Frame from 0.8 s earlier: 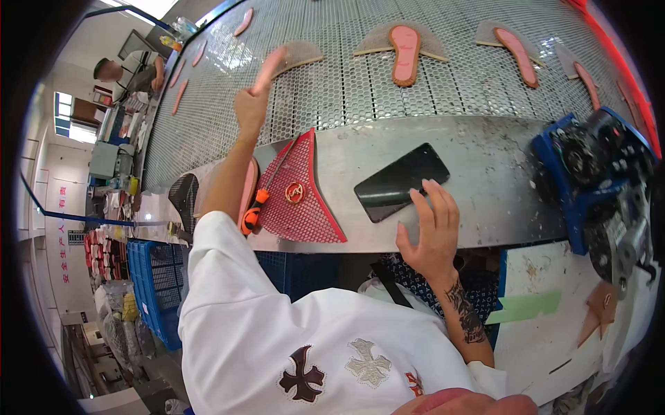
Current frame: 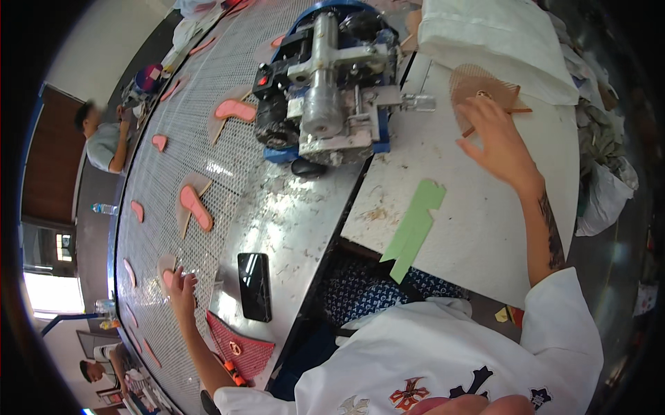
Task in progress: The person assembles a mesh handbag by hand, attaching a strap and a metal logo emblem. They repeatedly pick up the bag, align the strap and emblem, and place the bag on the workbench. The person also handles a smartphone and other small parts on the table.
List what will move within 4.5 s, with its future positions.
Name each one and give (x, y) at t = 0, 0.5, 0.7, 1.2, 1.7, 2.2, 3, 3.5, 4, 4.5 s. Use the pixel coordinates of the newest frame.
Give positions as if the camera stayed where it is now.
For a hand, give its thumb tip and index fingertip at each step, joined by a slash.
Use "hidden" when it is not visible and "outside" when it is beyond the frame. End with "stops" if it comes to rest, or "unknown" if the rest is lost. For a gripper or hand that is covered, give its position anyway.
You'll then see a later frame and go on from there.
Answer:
tan mesh piece with gold emblem: (484, 93) (478, 92) (479, 98) (487, 68) (470, 109) (462, 179) (365, 181) (353, 201) (295, 216) (319, 246)
left hand: (189, 278)/(182, 268) (307, 270)/(312, 238) (380, 247)/(391, 209) (479, 219)/(494, 190) (497, 171)/(471, 109) (408, 155)/(444, 151) (332, 186)/(368, 184) (385, 233)/(419, 239) (310, 235)/(343, 199) (313, 264)/(282, 241)
right hand: (466, 142)/(461, 106) (455, 130)/(466, 93) (462, 130)/(467, 99) (497, 80)/(499, 82) (475, 132)/(472, 118) (495, 151)/(473, 104) (428, 171)/(407, 162) (424, 169)/(400, 137) (421, 176)/(402, 143) (364, 275)/(340, 195)

